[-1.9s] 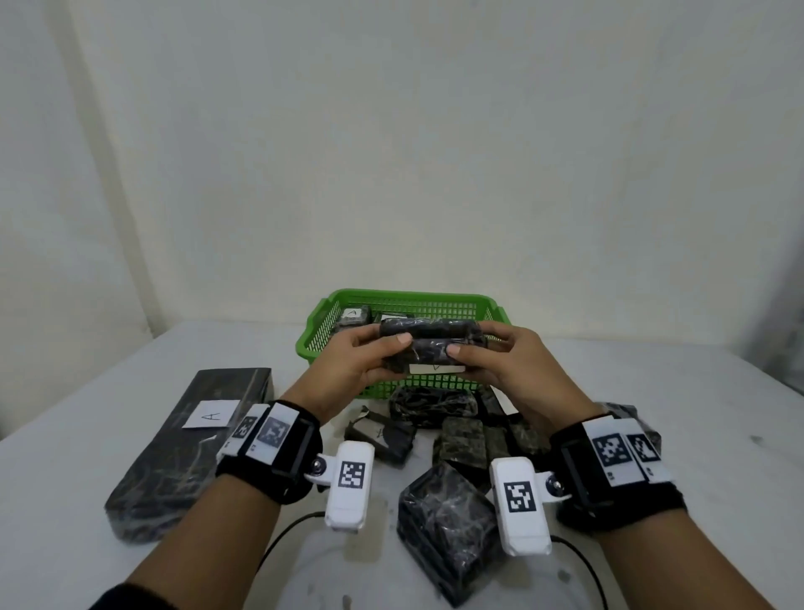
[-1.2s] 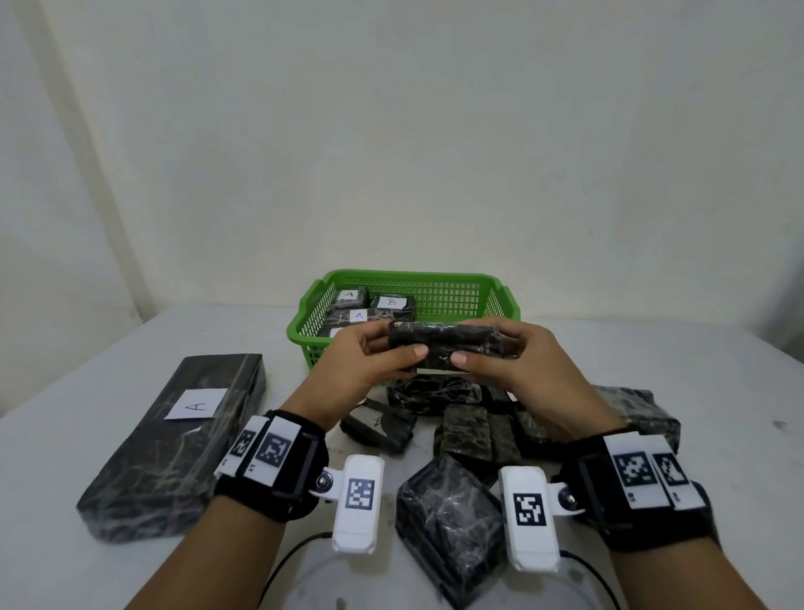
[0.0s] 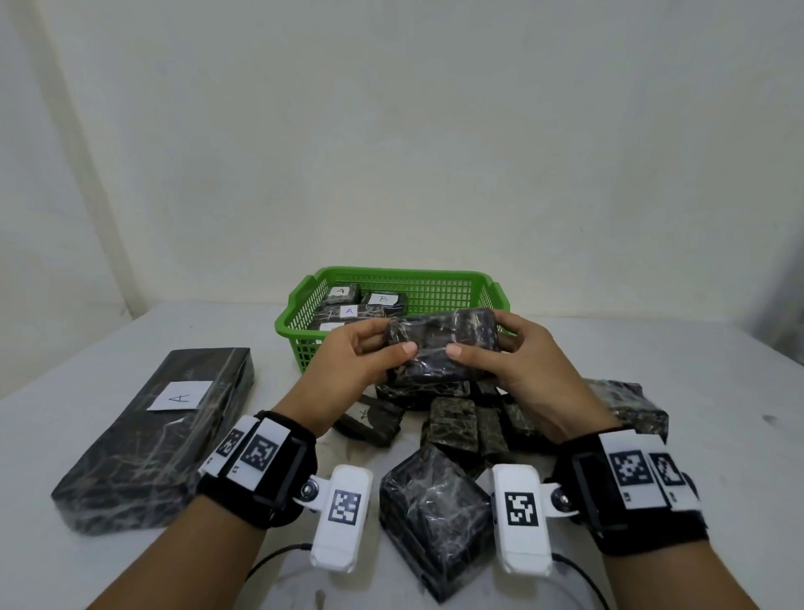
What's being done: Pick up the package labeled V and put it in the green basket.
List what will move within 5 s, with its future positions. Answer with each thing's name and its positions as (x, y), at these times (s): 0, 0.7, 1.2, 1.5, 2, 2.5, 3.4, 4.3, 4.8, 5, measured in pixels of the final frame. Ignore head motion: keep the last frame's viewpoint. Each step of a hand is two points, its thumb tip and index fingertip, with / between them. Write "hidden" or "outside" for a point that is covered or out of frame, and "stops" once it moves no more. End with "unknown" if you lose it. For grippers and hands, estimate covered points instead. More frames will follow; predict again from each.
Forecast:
dark wrapped rectangular package with cream A label: (440, 345) (436, 334) (432, 338) (430, 336) (427, 341) (431, 355) (432, 328) (423, 344) (431, 351) (431, 359)
left hand: (415, 350)/(411, 329) (409, 363)/(405, 320) (422, 361)/(423, 334) (413, 361)/(412, 322) (406, 373)/(409, 317) (417, 362)/(422, 337) (416, 354)/(406, 307) (416, 361)/(414, 321) (428, 400)/(414, 303) (432, 352)/(412, 297)
right hand: (445, 351)/(458, 315) (469, 329)/(457, 321) (450, 353)/(455, 323) (444, 362)/(459, 313) (443, 379)/(451, 310) (450, 349)/(453, 327) (460, 311)/(433, 325) (430, 362)/(437, 319) (445, 329)/(435, 329) (443, 357)/(445, 322)

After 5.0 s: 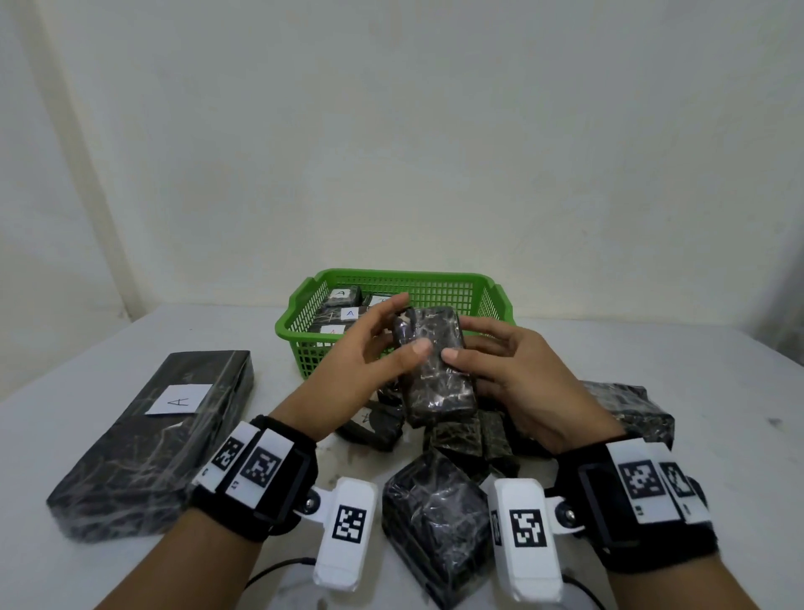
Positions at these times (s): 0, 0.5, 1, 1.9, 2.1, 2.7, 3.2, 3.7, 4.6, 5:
dark wrapped rectangular package with cream A label: (433, 362) (434, 342) (439, 335) (459, 334) (464, 311) (457, 298) (437, 321) (434, 319) (437, 326) (432, 328)
left hand: (435, 355)/(414, 299) (436, 367)/(418, 296) (426, 368)/(409, 309) (442, 320)/(442, 313) (450, 296)/(444, 296) (443, 313)/(422, 335) (447, 326)/(425, 348) (443, 328)/(418, 350) (446, 328)/(430, 350) (444, 327)/(420, 354)
right hand: (445, 359)/(447, 325) (439, 352)/(442, 320) (443, 367)/(451, 302) (476, 329)/(469, 327) (486, 306)/(480, 309) (466, 284)/(472, 286) (435, 307)/(444, 306) (448, 313)/(450, 314) (452, 326)/(443, 293) (446, 338)/(446, 312)

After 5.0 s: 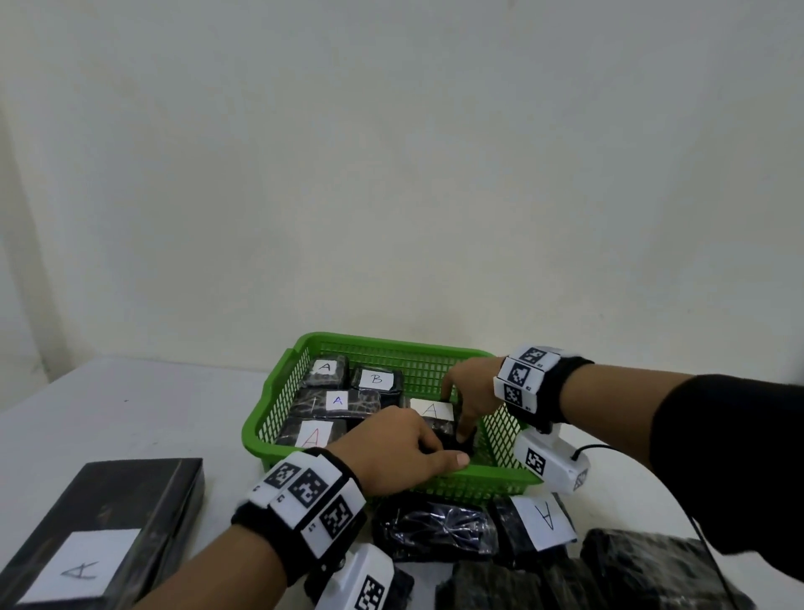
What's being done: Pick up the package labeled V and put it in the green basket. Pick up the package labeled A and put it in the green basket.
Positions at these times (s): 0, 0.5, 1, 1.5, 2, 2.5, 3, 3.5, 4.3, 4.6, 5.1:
dark wrapped rectangular package with cream A label: (433, 419) (446, 408) (454, 389) (434, 396) (440, 399) (452, 414) stops
dark wrapped squarish package with white A label: outside outside outside outside outside outside outside outside (442, 526) (448, 501) (453, 482)
left hand: (465, 448)/(430, 476) (467, 449)/(442, 468) (469, 449)/(440, 471) (467, 446)/(444, 462) (468, 450)/(442, 468) (476, 461)/(460, 449) (505, 606)/(494, 536) outside (465, 603)/(444, 515) (459, 556)/(451, 492) (463, 533)/(446, 472)
right hand: (454, 440)/(450, 400) (472, 419)/(465, 394) (474, 402)/(479, 387) (451, 406)/(458, 390) (452, 394)/(452, 365) (495, 403)/(489, 344) outside/(510, 482) outside (504, 602)/(496, 522) (492, 556)/(487, 488) (472, 526)/(476, 463)

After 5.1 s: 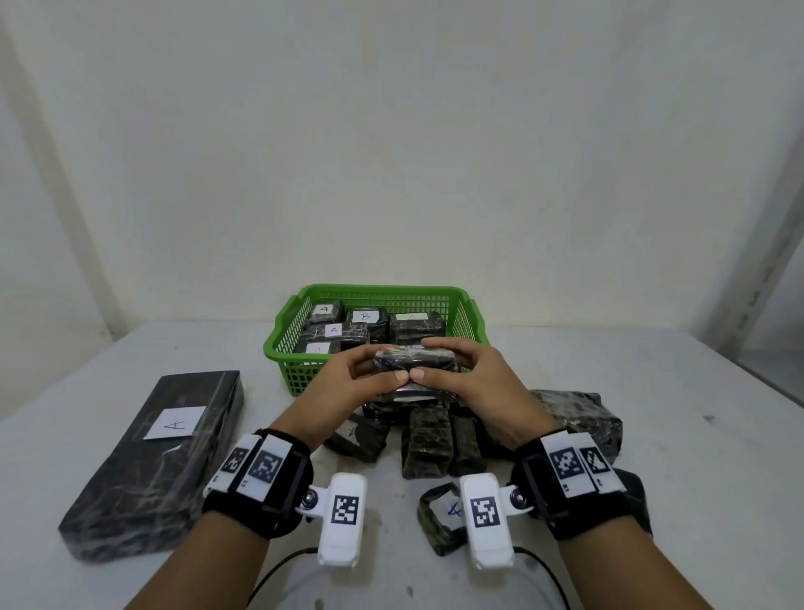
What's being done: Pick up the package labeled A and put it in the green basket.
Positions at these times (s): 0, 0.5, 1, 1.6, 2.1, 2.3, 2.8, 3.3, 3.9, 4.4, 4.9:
left hand: (405, 376)/(402, 352) (406, 383)/(398, 351) (401, 409)/(396, 345) (407, 384)/(400, 358) (408, 406)/(402, 349) (415, 389)/(407, 352) (402, 385)/(397, 345) (418, 405)/(403, 337) (403, 377)/(403, 348) (408, 386)/(404, 354) (409, 385)/(399, 338)
right hand: (412, 373)/(420, 342) (423, 379)/(426, 342) (433, 372)/(426, 362) (420, 385)/(424, 362) (432, 372)/(426, 365) (433, 386)/(438, 355) (421, 386)/(431, 348) (434, 369)/(425, 361) (423, 395)/(427, 355) (418, 375)/(430, 332) (432, 374)/(418, 355)

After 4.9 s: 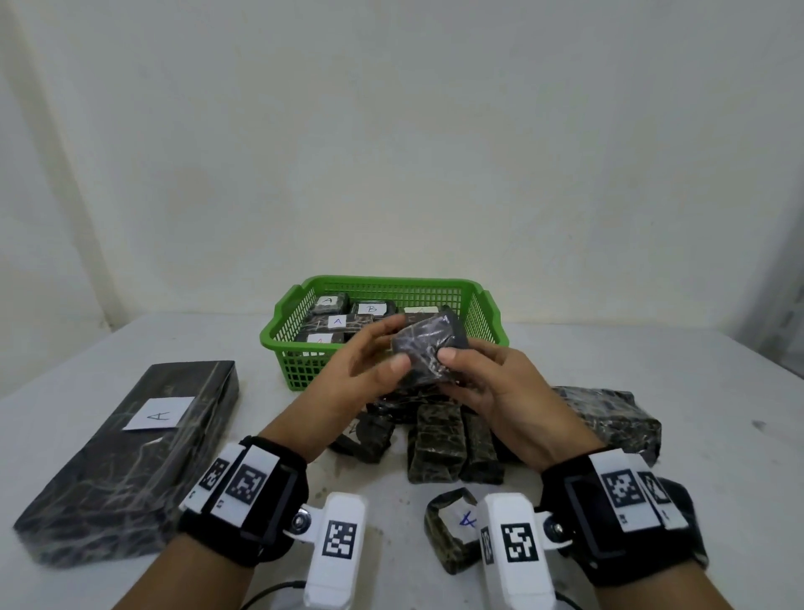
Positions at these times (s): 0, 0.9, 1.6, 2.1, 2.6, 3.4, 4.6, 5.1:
dark wrapped squarish package with white A label: (428, 348) (414, 356) (407, 351) (422, 356) (419, 356) (415, 356) (408, 333) (405, 334)
left hand: (416, 372)/(406, 324) (413, 383)/(407, 331) (410, 386)/(393, 323) (422, 378)/(402, 320) (407, 378)/(400, 321) (392, 330)/(396, 321) (385, 344)/(387, 346) (386, 347)/(388, 346)
right hand: (443, 360)/(428, 342) (422, 365)/(434, 327) (424, 360)/(428, 330) (429, 371)/(437, 325) (431, 381)/(436, 317) (438, 347)/(424, 355) (415, 320)/(433, 331) (405, 328)/(437, 330)

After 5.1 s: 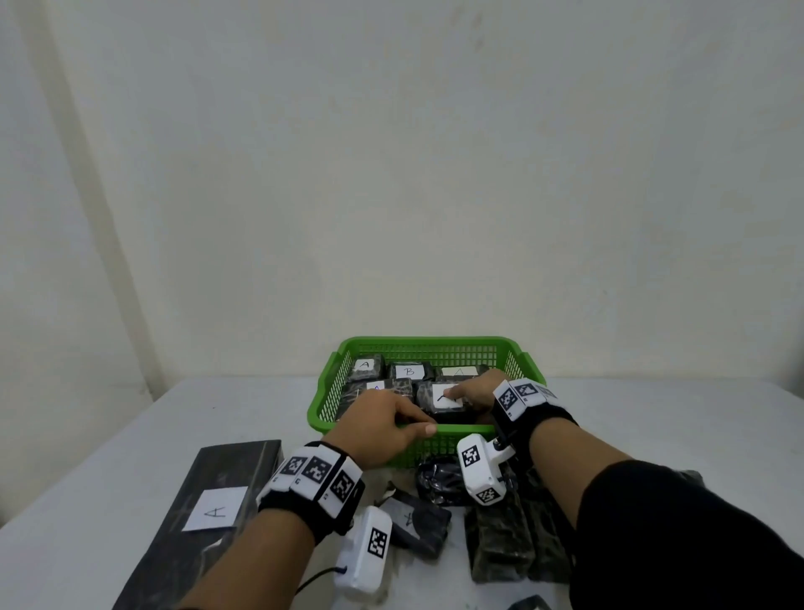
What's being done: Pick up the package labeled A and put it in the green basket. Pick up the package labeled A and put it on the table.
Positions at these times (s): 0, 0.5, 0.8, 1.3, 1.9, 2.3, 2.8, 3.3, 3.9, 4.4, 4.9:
flat black plastic-wrapped package: outside outside outside outside outside (717, 561) (537, 478) (473, 453) (487, 481) (495, 486) (505, 493)
left hand: (435, 426)/(436, 422) (437, 432)/(436, 422) (441, 446)/(442, 421) (600, 548)/(579, 473) outside/(666, 563) (668, 571)/(636, 485) (500, 471)/(490, 431) (448, 453)/(439, 410) (460, 474)/(449, 422) (484, 501)/(452, 415) (470, 473)/(464, 442)
right hand: (446, 394)/(476, 392) (480, 381)/(492, 370) (496, 427)/(506, 391) (644, 579)/(621, 479) outside/(704, 563) (702, 574)/(674, 472) (523, 479)/(523, 434) (492, 456)/(479, 409) (497, 479)/(493, 419) (500, 467)/(484, 451) (504, 479)/(493, 444)

